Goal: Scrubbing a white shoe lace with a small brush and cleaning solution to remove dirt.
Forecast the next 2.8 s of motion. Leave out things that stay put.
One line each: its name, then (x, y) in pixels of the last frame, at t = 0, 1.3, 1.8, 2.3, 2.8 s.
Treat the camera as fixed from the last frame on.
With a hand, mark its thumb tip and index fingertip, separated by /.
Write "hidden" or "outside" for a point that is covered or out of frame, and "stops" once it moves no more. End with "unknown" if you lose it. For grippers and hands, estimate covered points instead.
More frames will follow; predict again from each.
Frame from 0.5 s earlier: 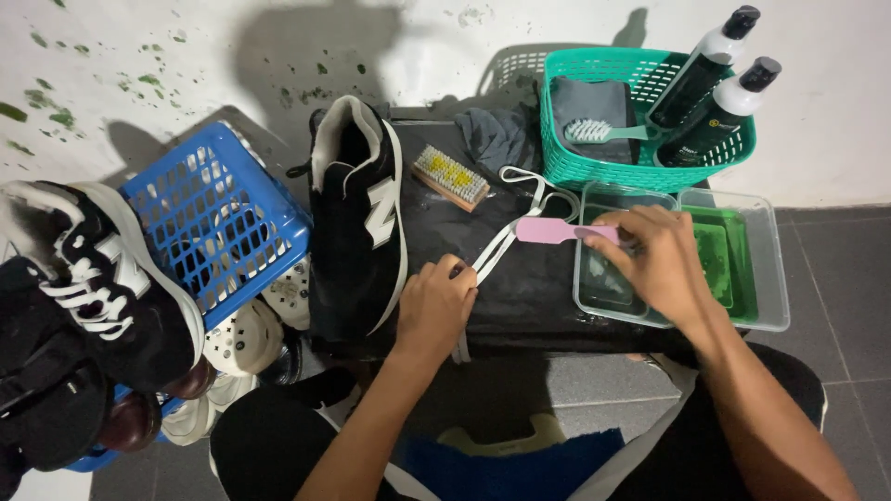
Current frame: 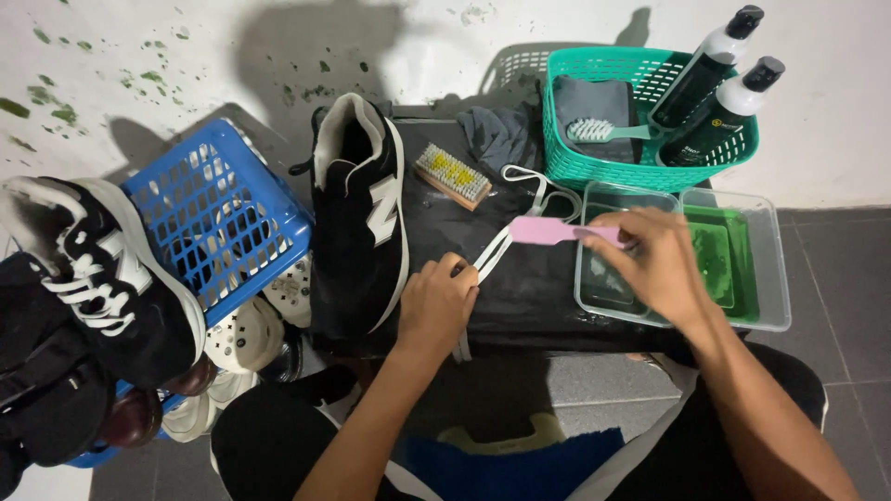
small pink brush: (557, 231) (546, 228) (541, 236) stops
right hand: (581, 245)/(588, 234) (565, 245)/(582, 239) (565, 248)/(563, 233) (564, 256)/(562, 246) (566, 252)/(568, 249)

